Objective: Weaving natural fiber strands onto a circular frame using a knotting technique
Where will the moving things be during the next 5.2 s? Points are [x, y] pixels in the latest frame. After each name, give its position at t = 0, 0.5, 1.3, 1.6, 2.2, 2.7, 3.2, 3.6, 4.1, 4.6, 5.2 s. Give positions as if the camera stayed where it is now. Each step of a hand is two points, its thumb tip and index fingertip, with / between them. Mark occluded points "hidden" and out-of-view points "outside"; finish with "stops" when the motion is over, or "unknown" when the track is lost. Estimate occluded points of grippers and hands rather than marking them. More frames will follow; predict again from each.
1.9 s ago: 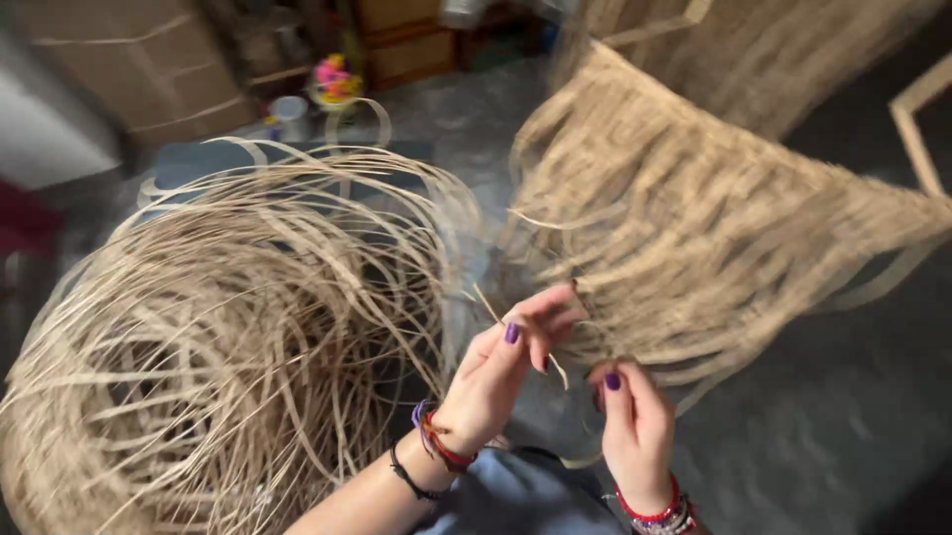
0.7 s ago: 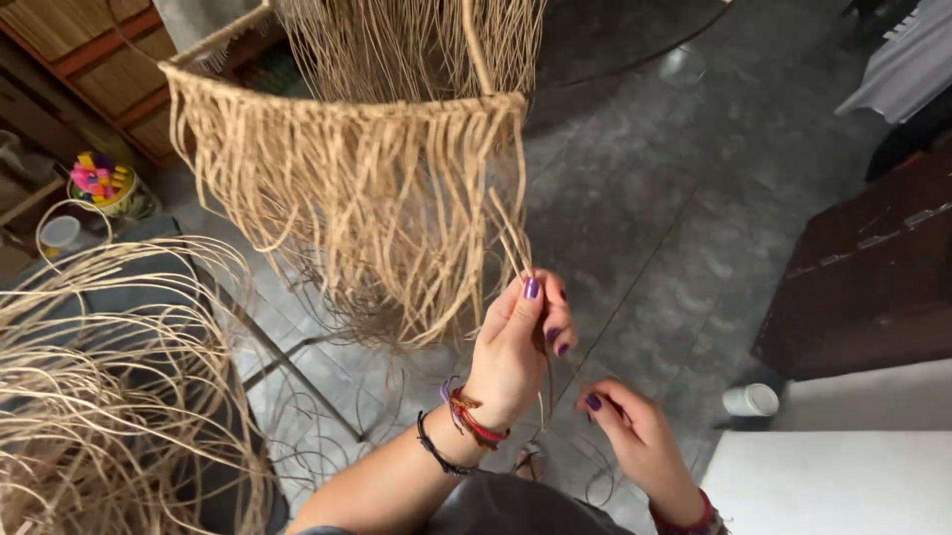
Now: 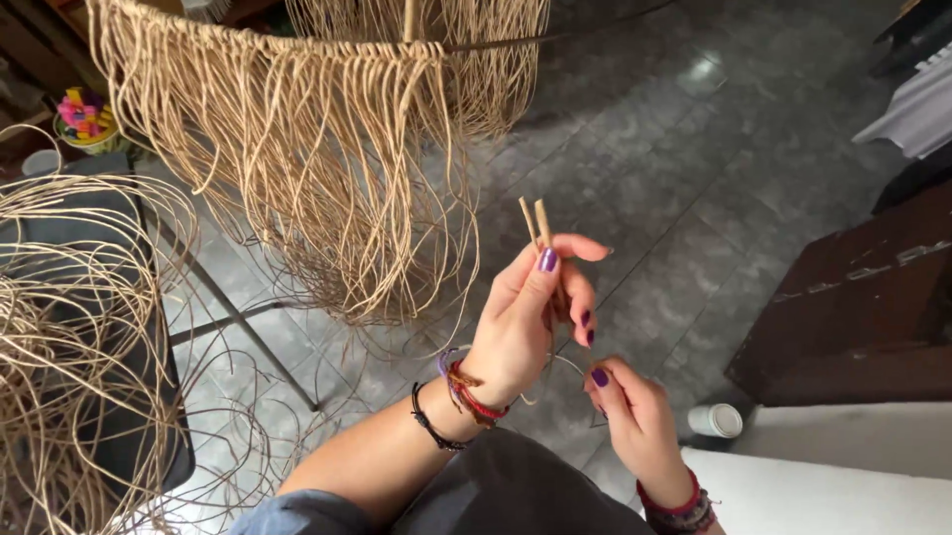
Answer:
tan fiber strand: [565, 358] [571, 332] [581, 307] [573, 343] [439, 340] [543, 348] [525, 292] [526, 222] [540, 149] [558, 75] [510, 76]
left hand: [549, 253]/[597, 254] [548, 247]/[575, 265] [439, 305]/[449, 299] [496, 386]/[491, 292] [544, 390]/[552, 313] [535, 369]/[526, 322] [510, 311]/[502, 275] [467, 216]/[485, 204] [499, 163]/[510, 163] [530, 135]/[535, 122] [512, 116]/[484, 65]
right hand: [599, 371]/[590, 396] [584, 353]/[566, 359] [689, 358]/[673, 354] [629, 362]/[618, 360] [581, 349]/[578, 355] [570, 341]/[571, 347] [553, 290]/[553, 297] [578, 238]/[570, 256] [592, 145]/[579, 153] [610, 49]/[591, 65] [509, 55]/[502, 51]

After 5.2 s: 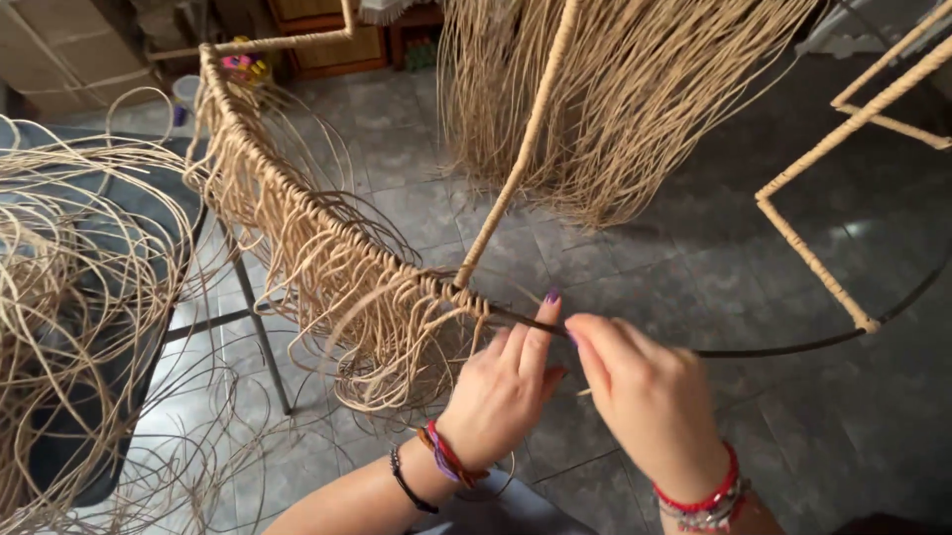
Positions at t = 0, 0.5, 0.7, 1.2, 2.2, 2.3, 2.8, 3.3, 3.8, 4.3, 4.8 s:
tan fiber strand: [574, 345] [588, 360] [578, 354] [586, 370] [563, 333] [549, 329] [544, 372] [539, 362] [536, 361] [525, 352] [492, 357]
left hand: [562, 368]/[554, 309] [579, 410]/[568, 420] [599, 449]/[587, 444] [564, 340]/[558, 303] [538, 396]/[554, 371] [495, 386]/[495, 389] [518, 337]/[539, 305] [482, 341]/[514, 318] [444, 350]/[453, 328] [361, 334]/[385, 326] [215, 371]/[238, 352]
right hand: [579, 336]/[574, 327] [597, 398]/[582, 380] [591, 424]/[573, 383] [588, 385]/[587, 369] [585, 362]/[569, 359] [571, 361]/[556, 356] [558, 354]/[545, 355] [558, 360]/[541, 360] [557, 355]/[538, 355] [545, 352]/[532, 350] [512, 363]/[500, 363]

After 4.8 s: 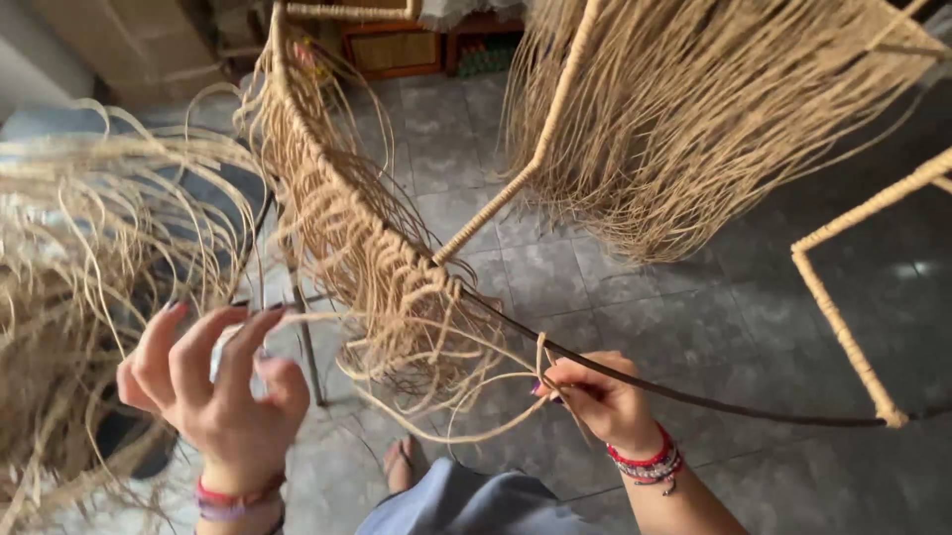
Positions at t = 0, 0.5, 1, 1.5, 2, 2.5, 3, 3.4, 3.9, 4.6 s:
tan fiber strand: [537, 379] [486, 386] [490, 399] [499, 397] [478, 365] [494, 377] [493, 356] [473, 352] [453, 342] [414, 328]
left hand: [269, 364]/[293, 347] [292, 325]/[333, 310] [254, 357]/[394, 383] [307, 469]/[409, 385] [411, 349]/[470, 368] [445, 262]/[435, 321] [417, 218]/[419, 285] [421, 205]/[425, 265] [381, 412]/[415, 450] [354, 374]/[370, 405]
right hand: [557, 387]/[543, 385] [507, 391]/[491, 384] [515, 403]/[499, 407] [515, 397]/[499, 396] [503, 401]/[511, 376] [509, 409]/[519, 398] [512, 407]/[503, 379] [513, 405]/[501, 380] [457, 428]/[461, 426] [498, 348]/[503, 342]

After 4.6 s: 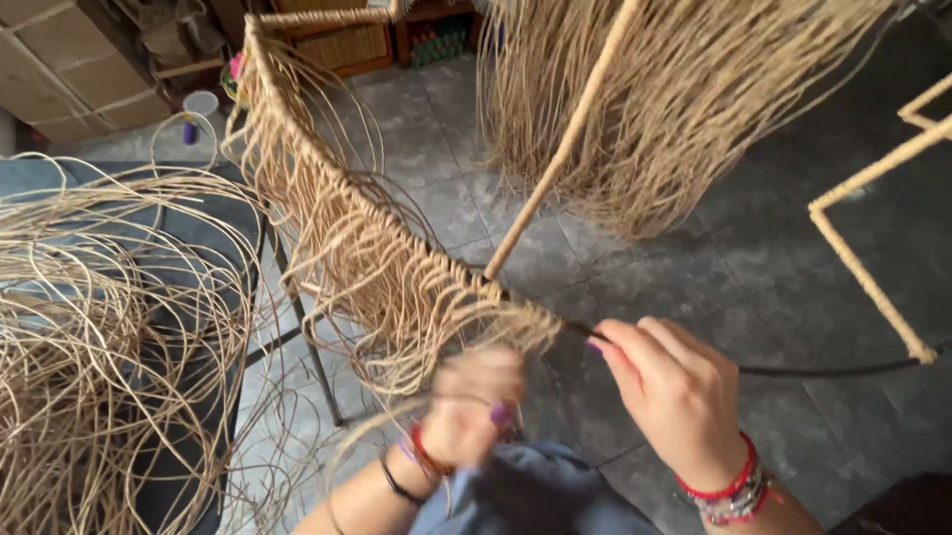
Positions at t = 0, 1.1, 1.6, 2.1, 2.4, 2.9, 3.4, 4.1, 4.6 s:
tan fiber strand: [521, 339] [632, 334] [620, 301] hidden hidden hidden hidden hidden hidden
tan fiber strand: hidden hidden hidden hidden hidden hidden [48, 363] outside [59, 404]
left hand: [487, 399]/[489, 425] [647, 279]/[635, 252] [652, 350]/[665, 320] [441, 397]/[440, 365] [210, 505]/[211, 466] outside/[25, 514] [99, 452]/[149, 426] outside outside/[44, 387]
right hand: [598, 342]/[602, 336] [668, 272]/[665, 265] [697, 280]/[688, 265] [518, 439]/[487, 417] [304, 502]/[258, 491] [143, 437]/[111, 412] [91, 370]/[69, 359] [122, 399]/[99, 378] [133, 387]/[121, 375]

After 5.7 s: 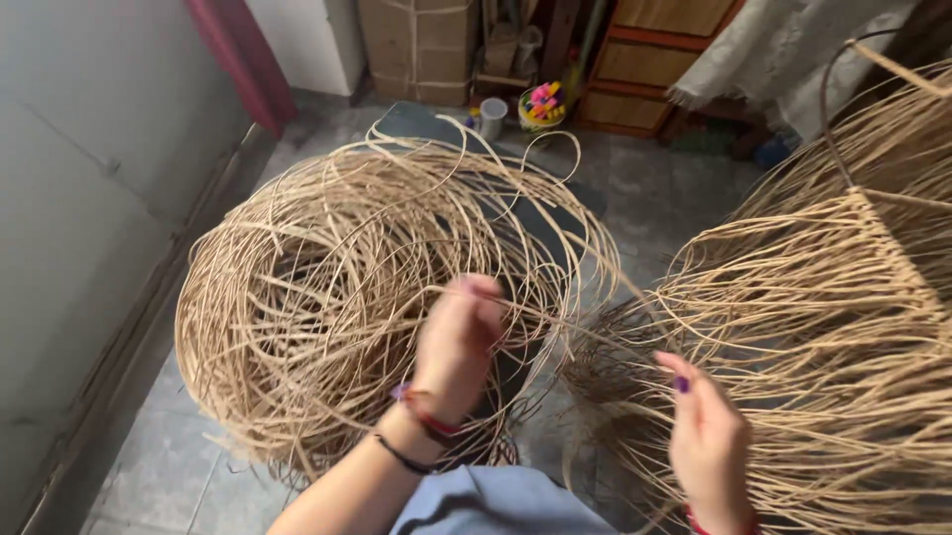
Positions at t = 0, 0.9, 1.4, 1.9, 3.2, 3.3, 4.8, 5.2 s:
tan fiber strand: [573, 330] [637, 396] outside outside outside outside outside outside
left hand: [491, 303]/[507, 298] [539, 315]/[558, 336] [637, 421]/[637, 453] outside outside outside outside outside
right hand: [675, 384]/[660, 355] [729, 519]/[717, 476] outside outside outside outside outside outside

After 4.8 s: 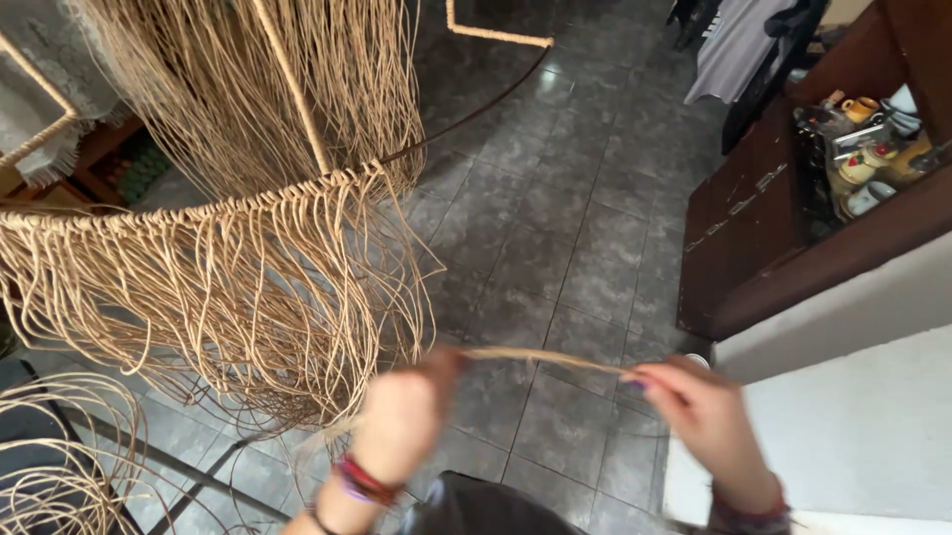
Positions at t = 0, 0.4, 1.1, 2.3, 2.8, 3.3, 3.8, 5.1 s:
tan fiber strand: [547, 357] [542, 379] [473, 327] [486, 153] [445, 165] [470, 150] [469, 151] [453, 165]
left hand: [451, 367]/[454, 369] [492, 396]/[508, 382] [420, 354]/[431, 349] [468, 225]/[450, 196] [441, 178]/[420, 162] [514, 164]/[510, 174] [452, 136]/[447, 145] [391, 201]/[389, 178]
right hand: [636, 388]/[621, 376] [579, 389]/[582, 391] [512, 323]/[518, 328] [518, 126]/[500, 141] [450, 146]/[437, 131] [511, 183]/[472, 183] [493, 180]/[482, 166] [469, 172]/[471, 190]

